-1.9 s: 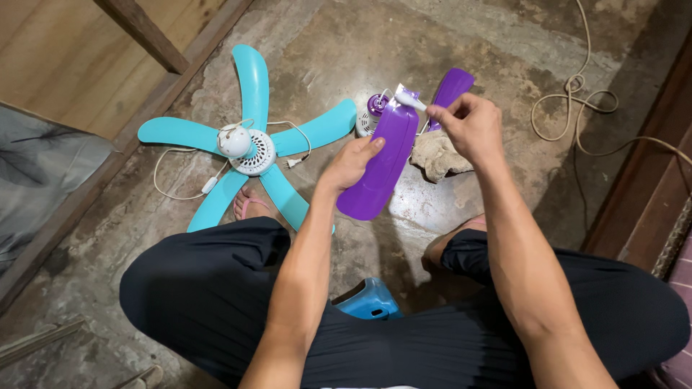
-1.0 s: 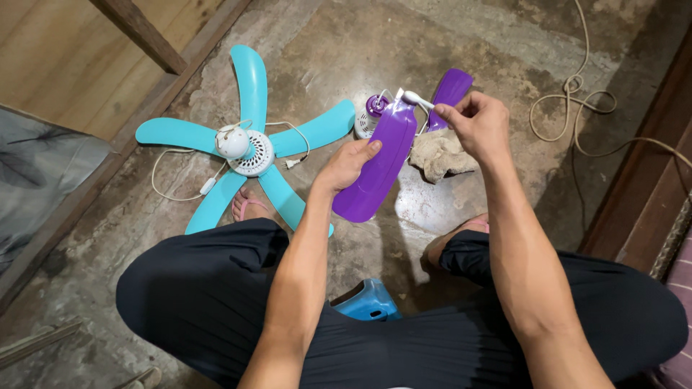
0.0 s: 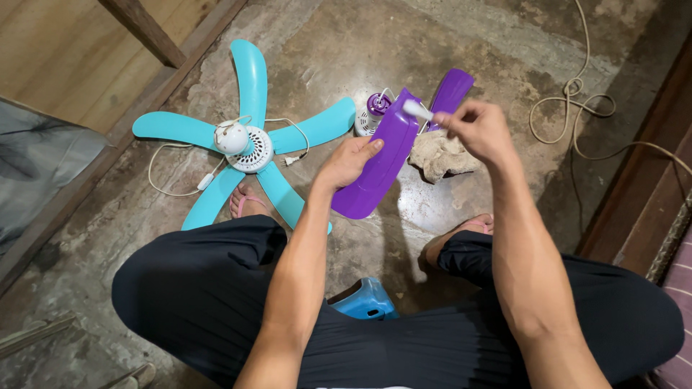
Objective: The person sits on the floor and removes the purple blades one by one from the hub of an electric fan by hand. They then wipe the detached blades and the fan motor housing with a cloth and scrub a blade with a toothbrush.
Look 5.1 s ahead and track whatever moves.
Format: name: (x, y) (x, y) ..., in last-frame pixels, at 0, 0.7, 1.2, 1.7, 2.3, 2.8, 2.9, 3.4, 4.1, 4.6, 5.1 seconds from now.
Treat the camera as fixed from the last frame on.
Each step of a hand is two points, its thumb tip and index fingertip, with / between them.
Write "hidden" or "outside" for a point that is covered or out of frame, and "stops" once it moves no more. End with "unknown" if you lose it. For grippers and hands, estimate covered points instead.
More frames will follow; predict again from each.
purple fan blade: (381, 157) (380, 142) (375, 131) (362, 122) (388, 149) (392, 162) (389, 165) (388, 167) (385, 163) (393, 170) (384, 163)
white and blue toothbrush: (429, 116) (416, 124) (399, 150) (380, 161) (406, 125) (428, 107) (423, 116) (426, 111) (428, 108) stops
left hand: (382, 143)/(389, 149) (371, 120)/(379, 145) (357, 111)/(378, 128) (330, 110)/(373, 114) (364, 121)/(400, 148) (399, 149)/(398, 167) (400, 151)/(396, 167) (401, 155)/(397, 169) (396, 151)/(393, 167) (405, 157)/(399, 171) (397, 150)/(394, 167)
right hand: (436, 120)/(447, 128) (427, 126)/(441, 132) (408, 150)/(426, 151) (389, 159)/(412, 161) (416, 127)/(436, 134) (435, 114)/(453, 124) (437, 113)/(454, 122) (434, 117)/(448, 125) (436, 114)/(455, 124) stops

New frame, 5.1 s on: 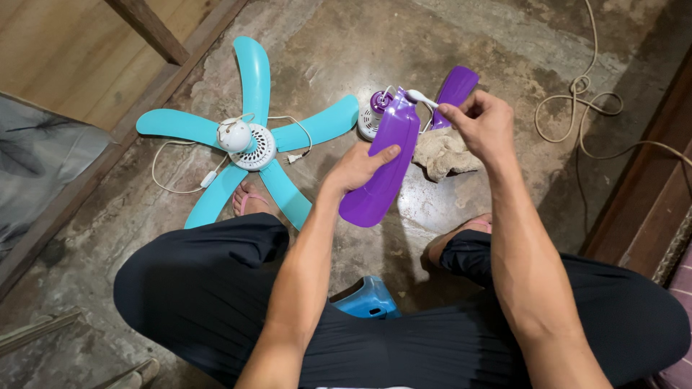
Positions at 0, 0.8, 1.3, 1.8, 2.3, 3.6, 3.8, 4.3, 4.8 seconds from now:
purple fan blade: (385, 162) (375, 134) (378, 143) (348, 118) (391, 129) (386, 126) (383, 126) (382, 132) (389, 133)
white and blue toothbrush: (432, 105) (403, 142) (398, 129) (423, 113) (465, 99) (449, 99) (433, 108) (430, 113) (432, 114)
left hand: (399, 150)/(395, 166) (350, 113)/(377, 138) (348, 119)/(383, 128) (344, 108)/(362, 117) (305, 100)/(280, 95) (349, 115)/(371, 134) (345, 115)/(365, 131) (350, 116)/(377, 144) (355, 119)/(373, 139)
right hand: (441, 110)/(457, 119) (413, 141)/(432, 144) (405, 136)/(424, 142) (409, 128)/(409, 140) (443, 119)/(440, 124) (452, 107)/(450, 121) (444, 113)/(443, 127) (442, 114)/(444, 128) (437, 120)/(438, 134)

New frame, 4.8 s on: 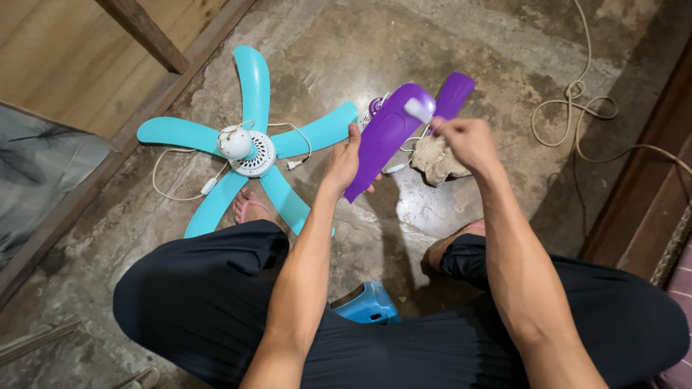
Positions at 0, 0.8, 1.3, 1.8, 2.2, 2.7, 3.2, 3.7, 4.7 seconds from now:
purple fan blade: (386, 137) (386, 142) (378, 136) (384, 137) (349, 118) (346, 116) (338, 111) (339, 114) (351, 106)
white and blue toothbrush: (428, 118) (405, 127) (372, 156) (402, 131) (367, 167) (374, 165) (381, 184) (397, 166) (377, 171)
left hand: (352, 124)/(370, 143) (352, 123)/(381, 164) (338, 125)/(376, 146) (339, 124)/(389, 149) (308, 120)/(361, 131) (309, 117)/(361, 126) (313, 121)/(355, 118) (366, 131)/(364, 122) (324, 117)/(369, 121)
right hand: (434, 123)/(435, 137) (416, 127)/(431, 142) (378, 160)/(397, 169) (406, 137)/(420, 155) (373, 170)/(400, 176) (383, 171)/(403, 180) (390, 181)/(414, 185) (408, 167)/(419, 172) (388, 175)/(399, 177)

